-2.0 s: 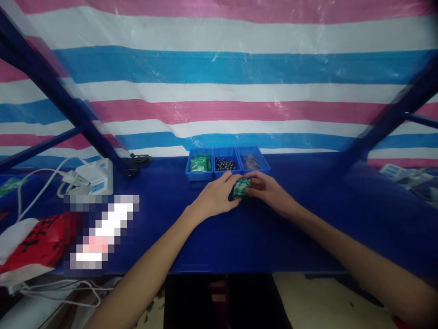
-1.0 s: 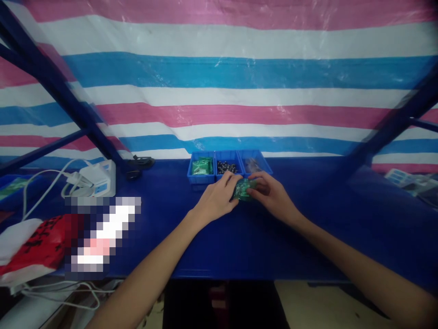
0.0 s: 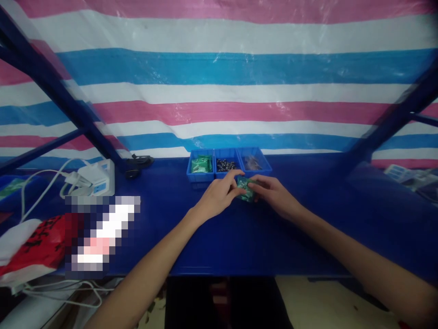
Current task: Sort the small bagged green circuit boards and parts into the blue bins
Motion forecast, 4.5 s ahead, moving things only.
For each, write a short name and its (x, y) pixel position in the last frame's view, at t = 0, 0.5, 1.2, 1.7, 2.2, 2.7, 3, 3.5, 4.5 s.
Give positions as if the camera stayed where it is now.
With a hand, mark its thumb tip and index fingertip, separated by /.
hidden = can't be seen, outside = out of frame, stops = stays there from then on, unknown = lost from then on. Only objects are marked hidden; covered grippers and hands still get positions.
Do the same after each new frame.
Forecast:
left hand: (245, 188)/(246, 174) (244, 185)/(242, 179) (246, 195)/(242, 190) (248, 201)/(243, 192) (244, 194)/(236, 190) (244, 186)/(243, 168) (247, 197)/(248, 181) (242, 190)/(248, 177) (243, 191)/(242, 181)

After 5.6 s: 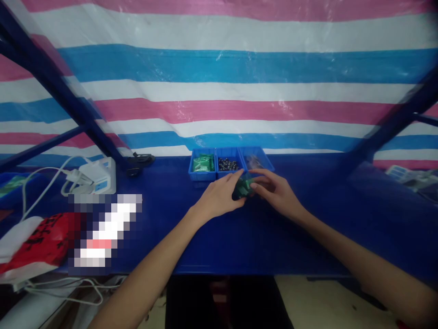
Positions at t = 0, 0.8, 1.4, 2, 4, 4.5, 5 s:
small bagged green circuit boards: (243, 186) (243, 181) (248, 185) (201, 146) (204, 154) stops
left hand: (245, 199)/(245, 170) (246, 185)/(240, 186) (250, 200)/(245, 186) (199, 160)/(198, 146) (277, 302)/outside (200, 219)/(201, 219) (188, 162)/(187, 155)
right hand: (251, 186)/(248, 174) (251, 181)/(253, 188) (251, 185)/(245, 174) (208, 142)/(202, 142) (262, 196)/(256, 195) (260, 194)/(254, 193) (242, 191)/(232, 181)

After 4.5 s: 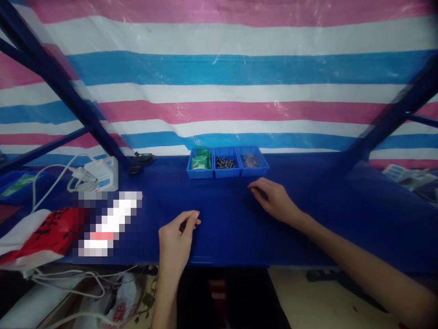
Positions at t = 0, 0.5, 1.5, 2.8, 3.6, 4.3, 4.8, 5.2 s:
blue plastic bin: (201, 164) (201, 164) hidden (213, 185) (218, 183) (211, 178) (215, 177) (216, 174)
pile of bagged green circuit boards: (201, 162) (201, 162) hidden (212, 186) (226, 197) (234, 198) (234, 198) (239, 193)
left hand: (196, 213)/(198, 214) (185, 160)/(185, 154) unknown
right hand: (254, 190)/(248, 190) (237, 187)/(227, 178) (222, 201)/(207, 187) (215, 211)/(205, 182) (227, 203)/(216, 184) (247, 205)/(233, 184) (241, 208)/(229, 186) (221, 213)/(212, 195)

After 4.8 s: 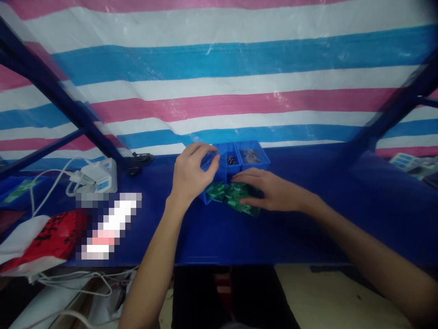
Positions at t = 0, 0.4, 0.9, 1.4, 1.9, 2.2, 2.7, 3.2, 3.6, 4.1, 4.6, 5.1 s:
blue plastic bin: (212, 175) (213, 173) (191, 166) (191, 169) (198, 159) stops
left hand: (217, 156)/(219, 152) (223, 158)/(223, 155) (186, 143)/(184, 144) (185, 147)/(183, 147) (214, 174)/(217, 154) (214, 172)/(219, 163) (246, 204)/(244, 183) (230, 190)/(230, 179) (226, 224)/(217, 200) (250, 219)/(245, 199) (258, 224)/(253, 207) (243, 204)/(241, 191)
right hand: (241, 207)/(228, 184) (221, 212)/(211, 194) (226, 219)/(214, 198) (255, 163)/(249, 161) (263, 157)/(261, 150) (262, 156)/(260, 150) (248, 183)/(243, 178) (249, 184)/(248, 173) (261, 191)/(258, 178) (262, 193)/(257, 179) (257, 180)/(258, 176) (254, 171)/(253, 170)

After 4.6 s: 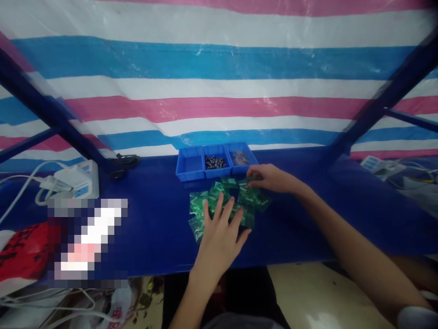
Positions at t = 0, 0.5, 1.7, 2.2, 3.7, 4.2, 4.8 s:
pile of bagged green circuit boards: (227, 202) (230, 204) (232, 214) stops
left hand: (248, 228)/(244, 212) (234, 210)/(232, 197) (208, 173)/(209, 164) (207, 172)/(208, 170) (206, 177)/(209, 168) (207, 175)/(208, 169) (209, 170)/(208, 168)
right hand: (247, 184)/(248, 180) (244, 175)/(243, 174) (238, 178)/(229, 165) (239, 180)/(228, 166) (244, 171)/(233, 165) stops

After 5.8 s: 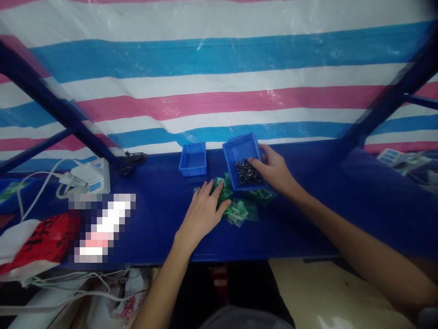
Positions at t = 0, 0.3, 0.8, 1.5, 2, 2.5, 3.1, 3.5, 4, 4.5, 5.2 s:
blue plastic bin: (244, 163) (239, 167) (231, 166) (223, 169) (224, 173) (231, 165) (231, 127) (221, 142) (219, 154) (221, 157) (220, 158)
pile of small black parts: (247, 172) (241, 174) (232, 192) (235, 195) stops
right hand: (248, 158)/(251, 148) (243, 165)/(249, 147) (238, 177)/(243, 149) (238, 188)/(236, 154) (239, 191)/(234, 156) (245, 182)/(243, 148) (235, 126)/(234, 120) (256, 153)/(253, 151) (254, 150)/(251, 148) (258, 156)/(252, 153) (257, 153)/(254, 153)

